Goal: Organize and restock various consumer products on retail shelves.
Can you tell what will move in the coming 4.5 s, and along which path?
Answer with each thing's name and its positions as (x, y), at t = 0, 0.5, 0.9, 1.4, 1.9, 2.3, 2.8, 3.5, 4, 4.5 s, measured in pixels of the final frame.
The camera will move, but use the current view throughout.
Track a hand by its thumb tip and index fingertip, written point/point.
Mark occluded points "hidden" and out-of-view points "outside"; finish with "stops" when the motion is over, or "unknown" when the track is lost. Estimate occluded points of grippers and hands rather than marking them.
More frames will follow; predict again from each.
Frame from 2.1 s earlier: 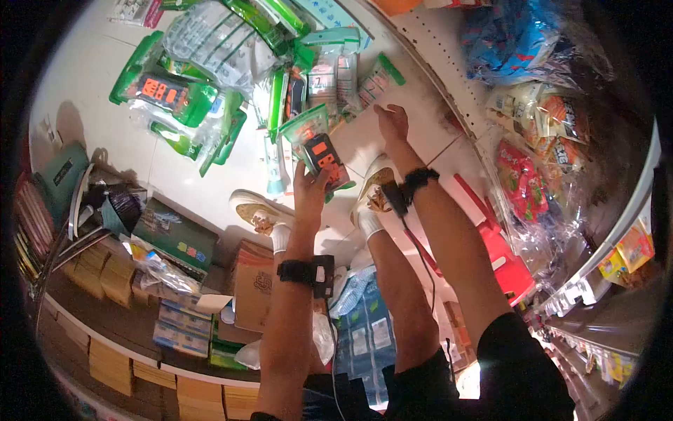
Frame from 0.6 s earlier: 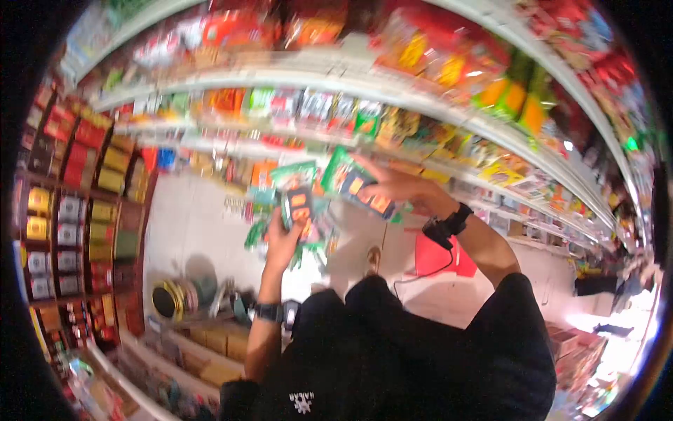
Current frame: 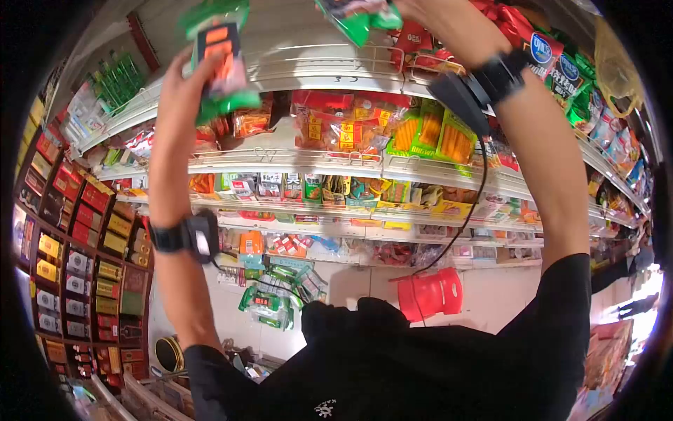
black and orange power strip in green bag: (221, 55) (283, 17) (315, 31) (313, 35) (339, 37) (347, 40) (347, 39) hidden hidden hidden
black and orange power strip in green bag: (360, 15) (357, 40) (368, 44) (368, 43) (377, 48) (375, 46) (379, 48) hidden hidden hidden
left hand: (218, 51)/(203, 47) (289, 8)/(294, 10) (316, 20)/(317, 23) (299, 47)/(311, 31) (330, 44)/(325, 34) (340, 44)/(343, 36) (337, 45)/(343, 35) (169, 164)/(165, 156) (288, 341)/(286, 344) (300, 301)/(292, 298)
right hand: outside (338, 21)/(338, 22) (355, 27)/(356, 28) (364, 48)/(369, 40) (369, 42)/(377, 34) (371, 36)/(380, 32) (383, 33)/(393, 33) (252, 141)/(249, 126) (341, 286)/(345, 286) (300, 297)/(302, 293)

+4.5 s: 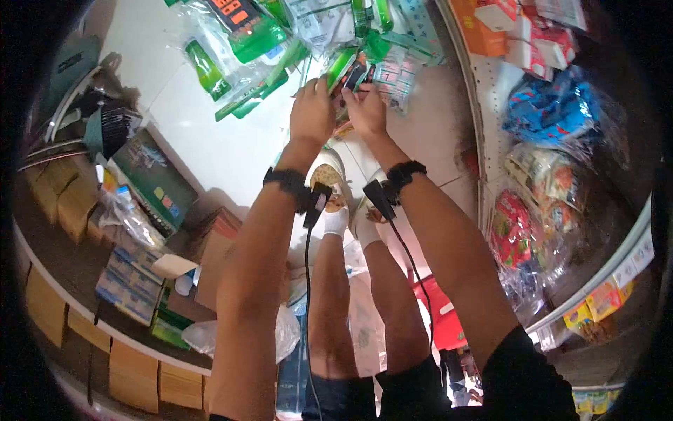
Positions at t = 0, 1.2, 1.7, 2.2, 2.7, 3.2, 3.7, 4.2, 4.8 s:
white power strip in green bag: (336, 72) (318, 191) (316, 153) (366, 177) (417, 245) hidden hidden hidden hidden
black and orange power strip in green bag: (355, 78) (427, 137) (405, 153) (440, 144) (512, 210) hidden hidden hidden hidden
left hand: (331, 100)/(324, 72) (290, 173)/(348, 155) (311, 155)/(309, 142) (333, 199)/(347, 173) (432, 286)/(409, 238) unknown
right hand: (343, 90)/(356, 85) (454, 138)/(427, 135) (416, 147)/(402, 152) (451, 146)/(435, 132) (516, 216)/(500, 203) unknown

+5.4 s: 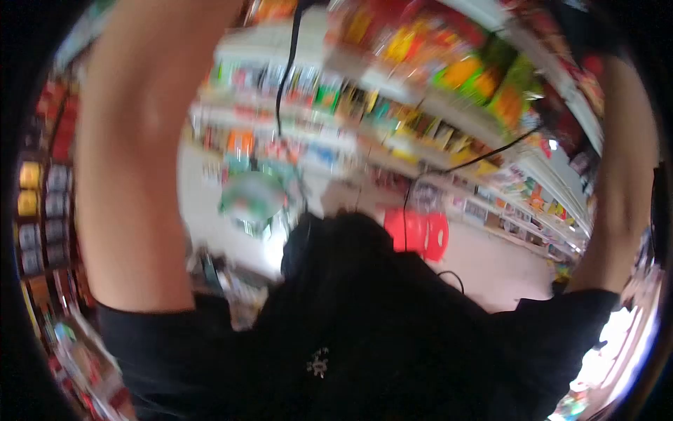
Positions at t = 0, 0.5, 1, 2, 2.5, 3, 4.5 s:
black and orange power strip in green bag: (282, 195) (282, 195) (282, 195) (248, 182) outside outside outside
power strip in green bag with printed back: (296, 185) (296, 185) (296, 185) (267, 170) (246, 11) hidden outside

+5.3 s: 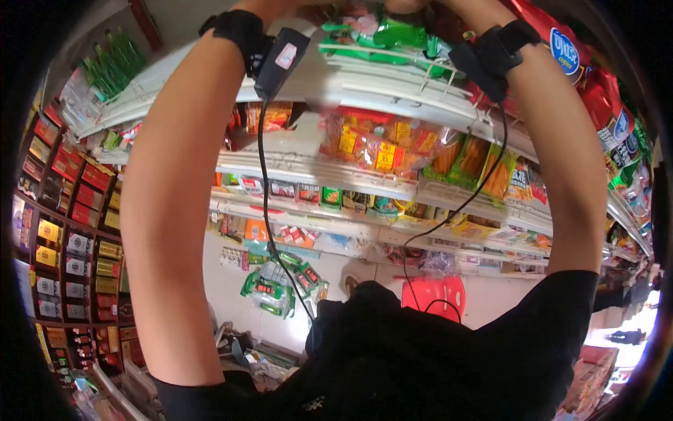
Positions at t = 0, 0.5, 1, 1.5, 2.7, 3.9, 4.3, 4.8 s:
black and orange power strip in green bag: (345, 38) hidden hidden hidden hidden (350, 56) hidden hidden
white power strip in green bag: hidden hidden (298, 291) (298, 291) (304, 289) (278, 4) (373, 19) (365, 20)
pair of bagged black and orange power strips: (308, 277) (308, 277) (308, 277) (305, 275) (326, 275) (437, 26) (434, 24) (419, 21)

